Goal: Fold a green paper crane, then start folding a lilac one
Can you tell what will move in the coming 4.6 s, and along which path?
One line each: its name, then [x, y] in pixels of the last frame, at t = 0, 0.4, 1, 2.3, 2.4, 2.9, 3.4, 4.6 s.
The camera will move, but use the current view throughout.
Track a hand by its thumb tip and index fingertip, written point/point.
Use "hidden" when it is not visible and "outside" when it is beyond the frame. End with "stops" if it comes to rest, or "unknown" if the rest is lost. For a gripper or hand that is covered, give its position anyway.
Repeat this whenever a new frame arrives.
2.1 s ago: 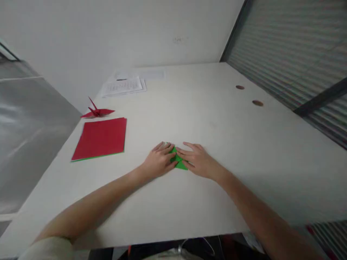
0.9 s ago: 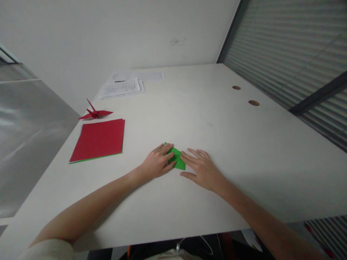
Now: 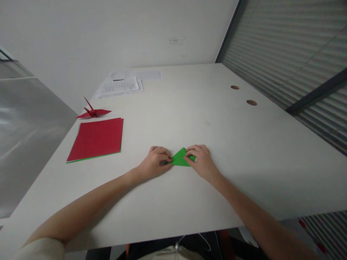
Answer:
left hand: [173, 164]/[171, 164] [169, 164]/[170, 163] [164, 167]/[177, 162] [172, 181]/[174, 167] [173, 182]/[177, 166] [172, 181]/[178, 164] [172, 180]/[177, 166] [166, 173]/[171, 169]
right hand: [184, 155]/[185, 158] [185, 156]/[185, 159] [186, 157]/[186, 159] [185, 157]/[186, 159] [185, 156]/[186, 159] [185, 156]/[186, 159] [170, 183]/[174, 165] [180, 178]/[179, 166]

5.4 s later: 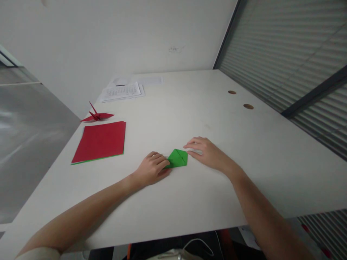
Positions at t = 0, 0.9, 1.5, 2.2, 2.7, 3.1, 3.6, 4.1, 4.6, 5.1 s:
green folded origami paper: [177, 159] [176, 159] [176, 157] [170, 156] stops
left hand: [170, 170]/[169, 167] [168, 165]/[172, 163] [173, 172]/[177, 162] [171, 172]/[174, 160] [169, 166]/[170, 163] [166, 161]/[167, 162] [167, 158]/[164, 161] [167, 159]/[163, 160] [165, 158]/[172, 154] [167, 160]/[172, 152]
right hand: [186, 152]/[181, 151] [178, 170]/[177, 162] [176, 157]/[176, 150] [176, 165]/[173, 165] [175, 164]/[173, 163] [176, 159]/[175, 160] [174, 156]/[178, 159] [173, 155]/[178, 159] stops

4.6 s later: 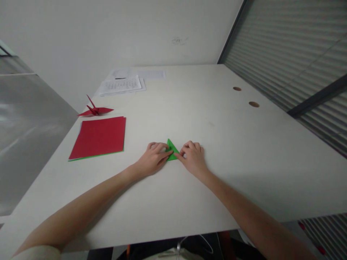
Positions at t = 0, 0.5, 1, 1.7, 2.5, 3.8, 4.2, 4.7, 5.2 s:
green folded origami paper: [171, 152] [171, 152] [171, 151] [171, 151] [171, 152] [170, 160] [169, 166] [172, 157] [173, 160]
left hand: [168, 157]/[174, 153] [170, 158]/[175, 150] [169, 166]/[176, 159] [167, 168]/[174, 161] [165, 165]/[173, 160] [171, 155]/[168, 159] [171, 153]/[167, 158] [173, 157]/[168, 153] [168, 159]/[164, 154]
right hand: [175, 152]/[181, 157] [175, 151]/[181, 156] [175, 152]/[180, 156] [174, 152]/[180, 156] [178, 156]/[176, 155] [173, 167]/[173, 158] [173, 161]/[177, 165] [182, 148]/[176, 152] [179, 158]/[177, 151]

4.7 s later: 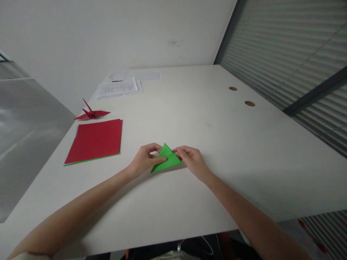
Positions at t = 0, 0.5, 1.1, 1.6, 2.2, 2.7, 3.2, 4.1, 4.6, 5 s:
green folded origami paper: [167, 159] [169, 162] [166, 153] stops
left hand: [168, 159]/[163, 155] [164, 161]/[159, 156] [165, 163]/[172, 155] [165, 164]/[171, 157] [165, 162]/[167, 160] [163, 161]/[167, 154] [164, 158]/[167, 150] [164, 158]/[165, 151] [162, 160]/[169, 157] [166, 159]/[169, 155]
right hand: [176, 150]/[172, 153] [174, 159]/[173, 153] [173, 162]/[168, 158] [171, 163]/[169, 161] [171, 157]/[171, 159] [172, 156]/[175, 158] [171, 154]/[175, 156] [170, 152]/[176, 156] stops

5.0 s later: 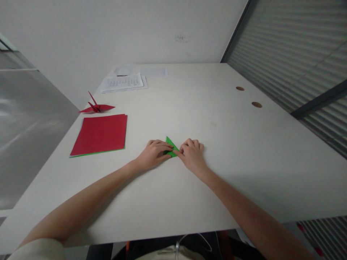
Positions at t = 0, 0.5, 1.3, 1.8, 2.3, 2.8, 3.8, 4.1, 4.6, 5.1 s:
green folded origami paper: [171, 149] [171, 148] [171, 147] [170, 148] [170, 148] [171, 146] [172, 146] [172, 146] [170, 147] [176, 157]
left hand: [172, 156]/[174, 151] [168, 157]/[166, 156] [168, 153]/[164, 154] [169, 155]/[162, 156] [163, 147]/[168, 144] [167, 154]/[162, 156] [167, 161]/[175, 157] [166, 160]/[174, 157] [167, 159]/[172, 154] [171, 151]/[172, 153]
right hand: [174, 149]/[181, 153] [174, 149]/[181, 153] [174, 148]/[181, 152] [174, 149]/[181, 153] [174, 149]/[180, 152] [174, 148]/[180, 152] [174, 159]/[174, 155] [181, 162]/[179, 157] [175, 155]/[174, 155] [180, 162]/[177, 152]

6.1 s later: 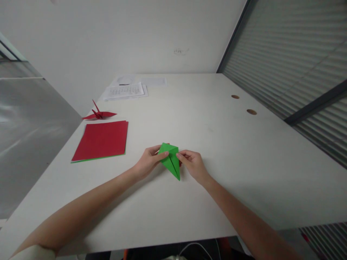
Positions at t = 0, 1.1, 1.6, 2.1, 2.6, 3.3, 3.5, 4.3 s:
green folded origami paper: [171, 158] [174, 155] [174, 156] [178, 144] [178, 146] [170, 159] [170, 161] [175, 152]
left hand: [170, 152]/[173, 149] [166, 152]/[168, 141] [170, 162]/[164, 136] [171, 146]/[167, 132] [176, 151]/[173, 143] [173, 150]/[173, 144] [174, 153]/[174, 146] [177, 155]/[176, 137]
right hand: [176, 154]/[175, 159] [183, 149]/[184, 145] [181, 152]/[181, 145] [187, 147]/[186, 144] [188, 150]/[189, 137] [174, 169]/[169, 165] [172, 165]/[171, 151] [179, 159]/[183, 157]

